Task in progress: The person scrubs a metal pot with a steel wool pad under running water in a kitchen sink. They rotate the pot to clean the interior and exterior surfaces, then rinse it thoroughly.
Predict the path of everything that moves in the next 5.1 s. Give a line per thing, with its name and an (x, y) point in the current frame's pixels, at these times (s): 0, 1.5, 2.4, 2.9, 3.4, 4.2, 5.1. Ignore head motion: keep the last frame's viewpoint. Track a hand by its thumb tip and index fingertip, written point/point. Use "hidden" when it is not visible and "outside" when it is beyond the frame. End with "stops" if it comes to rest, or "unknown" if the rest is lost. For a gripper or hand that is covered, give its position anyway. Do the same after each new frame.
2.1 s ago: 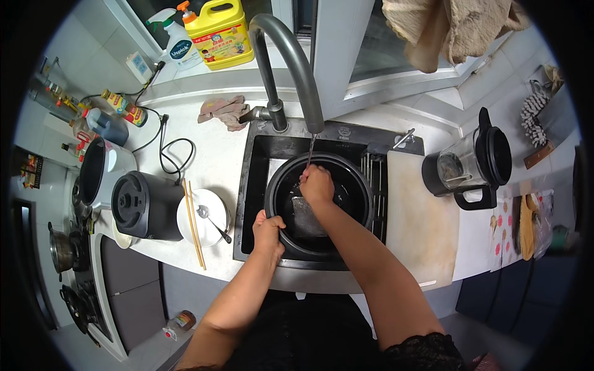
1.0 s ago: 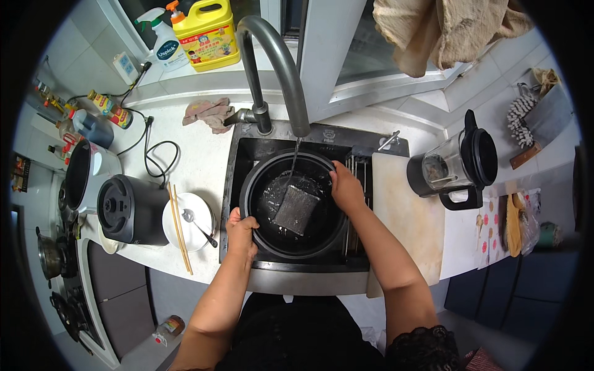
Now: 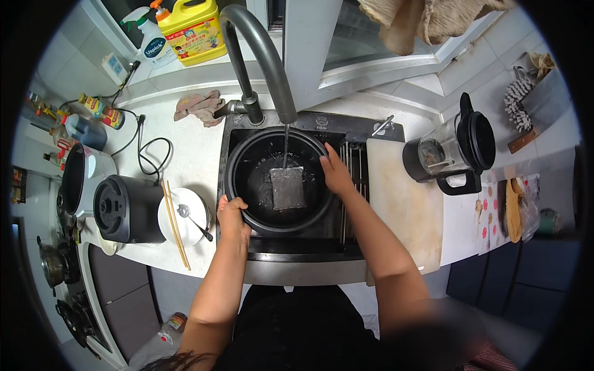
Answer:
metal pot with black interior: (279, 182) (289, 189) (288, 195) (277, 194) (286, 193) (289, 197) (293, 200)
gray steel wool scouring pad: (288, 188) (288, 188) (304, 131) (283, 173) (287, 164) (293, 152) (283, 151)
left hand: (244, 206)/(235, 196) (284, 237)/(285, 227) (282, 206)/(269, 204) (239, 173)/(260, 185) (253, 191)/(265, 210) (259, 195)/(264, 212) (254, 181)/(262, 191)
right hand: (322, 157)/(328, 142) (322, 229)/(319, 215) (296, 137)/(309, 142) (279, 187)/(291, 164) (277, 171)/(284, 150) (290, 154)/(293, 148) (285, 153)/(281, 144)

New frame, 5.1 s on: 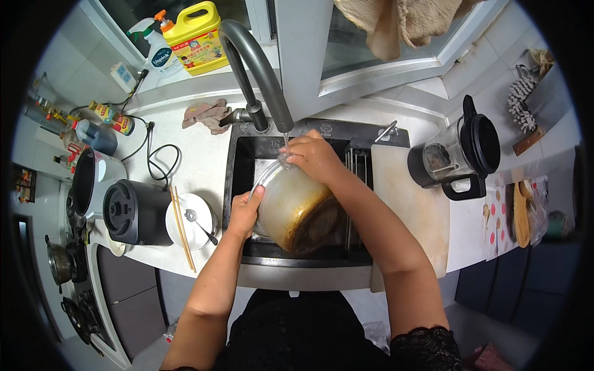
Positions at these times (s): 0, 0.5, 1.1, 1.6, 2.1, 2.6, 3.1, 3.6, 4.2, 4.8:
metal pot with black interior: (297, 206) (280, 195) (278, 198) (274, 187) (275, 185) (281, 204) (283, 181) (259, 173) (259, 186) (168, 103)
gray steel wool scouring pad: (287, 159) (285, 172) (290, 172) (287, 166) (283, 175) (319, 168) (321, 156) (336, 162) (334, 168) (198, 45)
left hand: (260, 187)/(268, 197) (239, 187)/(252, 194) (240, 192)/(254, 197) (238, 182)/(250, 190) (250, 188)/(252, 209) (239, 198)/(253, 208) (258, 151)/(239, 153) (242, 128)/(223, 129) (215, 150)/(211, 153) (145, 82)/(128, 74)
right hand: (289, 160)/(285, 152) (286, 181)/(285, 168) (291, 176)/(292, 167) (287, 172)/(292, 160) (278, 183)/(284, 171) (314, 166)/(315, 173) (313, 155)/(323, 157) (324, 153)/(328, 158) (323, 161)/(330, 167) (199, 8)/(184, 32)

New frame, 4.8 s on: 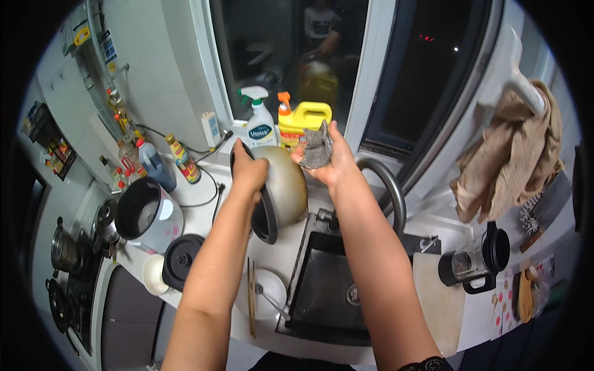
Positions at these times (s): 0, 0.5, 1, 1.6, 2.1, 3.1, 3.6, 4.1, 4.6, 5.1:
metal pot with black interior: (277, 190) (281, 179) (287, 178) (282, 190) (293, 254) (344, 300) (351, 304) (361, 310) (369, 309) (367, 309)
gray steel wool scouring pad: (316, 147) (287, 122) (284, 123) (281, 132) (325, 258) (368, 304) (375, 288) (364, 308) (387, 278) (383, 287)
left hand: (260, 161)/(237, 140) (279, 148)/(259, 128) (289, 146)/(270, 128) (272, 163)/(253, 152) (250, 244)/(255, 239) (325, 306)/(316, 294) (330, 303)/(329, 293) (348, 306)/(347, 296) (354, 305)/(351, 299) (352, 305)/(349, 301)
right hand: (334, 119)/(307, 130) (289, 91)/(283, 105) (283, 98)/(281, 109) (297, 104)/(279, 113) (310, 294)/(321, 249) (361, 319)/(367, 302) (373, 295)/(371, 282) (364, 316)/(364, 298) (381, 283)/(381, 275) (378, 285)/(381, 283)

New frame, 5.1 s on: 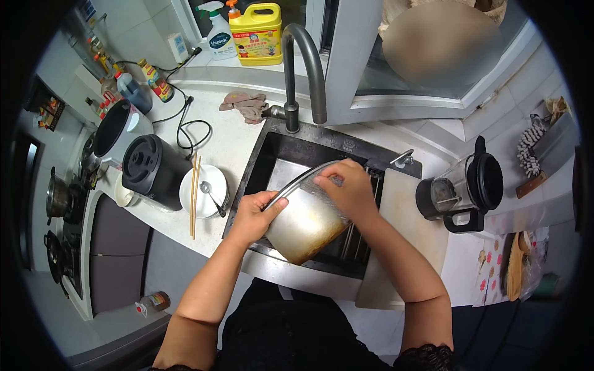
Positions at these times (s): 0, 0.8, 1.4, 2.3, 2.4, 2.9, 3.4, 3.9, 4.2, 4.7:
gray steel wool scouring pad: (325, 184) (316, 192) (319, 177) (315, 175) (319, 169) (317, 171) (308, 194) (316, 191) (311, 197) (311, 191)
left hand: (286, 202)/(287, 199) (289, 208)/(289, 207) (290, 205)/(289, 203) (291, 212)/(289, 213) (292, 212)/(289, 214) (285, 212)/(283, 214) stops
right hand: (318, 180)/(323, 178) (312, 184)/(316, 188) (304, 187)/(309, 189) (309, 190)/(315, 177) (317, 179)/(322, 166) (313, 185)/(314, 167) (312, 212)/(307, 185) (315, 216)/(311, 172) (304, 214)/(309, 179) (309, 197)/(324, 171)

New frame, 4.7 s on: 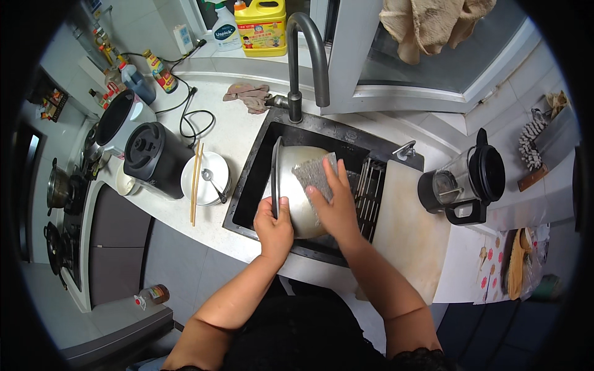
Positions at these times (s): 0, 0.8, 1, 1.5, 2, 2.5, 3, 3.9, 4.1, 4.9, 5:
metal pot with black interior: (303, 189) (293, 186) (306, 190) (308, 187) (297, 189) (294, 188) (289, 187) (307, 208) (312, 210) (303, 203) (303, 203)
gray steel wool scouring pad: (315, 177) (318, 182) (319, 157) (304, 157) (289, 182) (287, 197) (313, 189) (304, 186) (326, 180) (314, 185) (318, 184)
left hand: (288, 198)/(286, 202) (297, 203)/(289, 201) (300, 205)/(294, 203) (290, 204)/(287, 200) (272, 185)/(279, 190) (261, 170)/(277, 180) (246, 184)/(258, 185) (257, 193)/(275, 197) (261, 191)/(276, 197) (265, 187)/(272, 191) (266, 188)/(273, 192)
right hand: (312, 182)/(327, 158) (311, 185)/(327, 165) (316, 167)/(327, 150) (306, 169)/(311, 145) (288, 204)/(286, 178) (286, 213)/(285, 187) (317, 199)/(321, 175) (304, 201)/(302, 165) (320, 197)/(309, 163) (309, 199)/(307, 176) (311, 189)/(309, 170)

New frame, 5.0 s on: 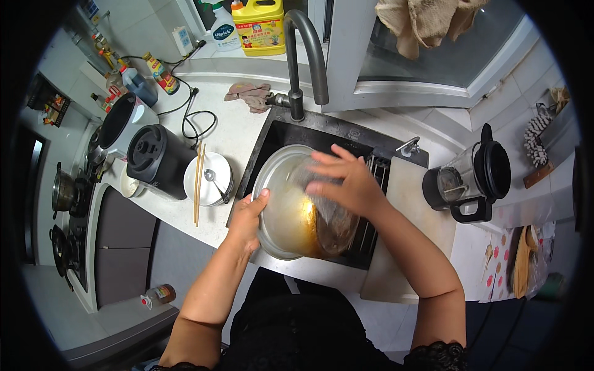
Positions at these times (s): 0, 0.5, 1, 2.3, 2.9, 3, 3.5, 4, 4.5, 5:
metal pot with black interior: (304, 202) (294, 190) (283, 181) (285, 183) (300, 194) (297, 194) (296, 202) (301, 196) (301, 194) (295, 197)
gray steel wool scouring pad: (317, 184) (321, 172) (317, 190) (328, 175) (306, 187) (318, 191) (318, 222) (308, 206) (308, 187) (328, 179)
left hand: (267, 188)/(274, 192) (265, 192)/(274, 194) (264, 195)/(271, 197) (239, 186)/(254, 183) (254, 189)/(268, 189) (254, 188)/(268, 188) (264, 181)/(278, 185) (266, 169)/(290, 177) (269, 166)/(290, 175) (280, 171)/(286, 176)
right hand: (310, 189)/(309, 169) (317, 180)/(326, 158) (316, 180)/(317, 168) (324, 182)/(330, 166) (305, 207)/(315, 182) (315, 210)/(325, 185) (313, 238)/(313, 217) (301, 225)/(296, 203) (307, 207)/(303, 179) (316, 190)/(329, 160)

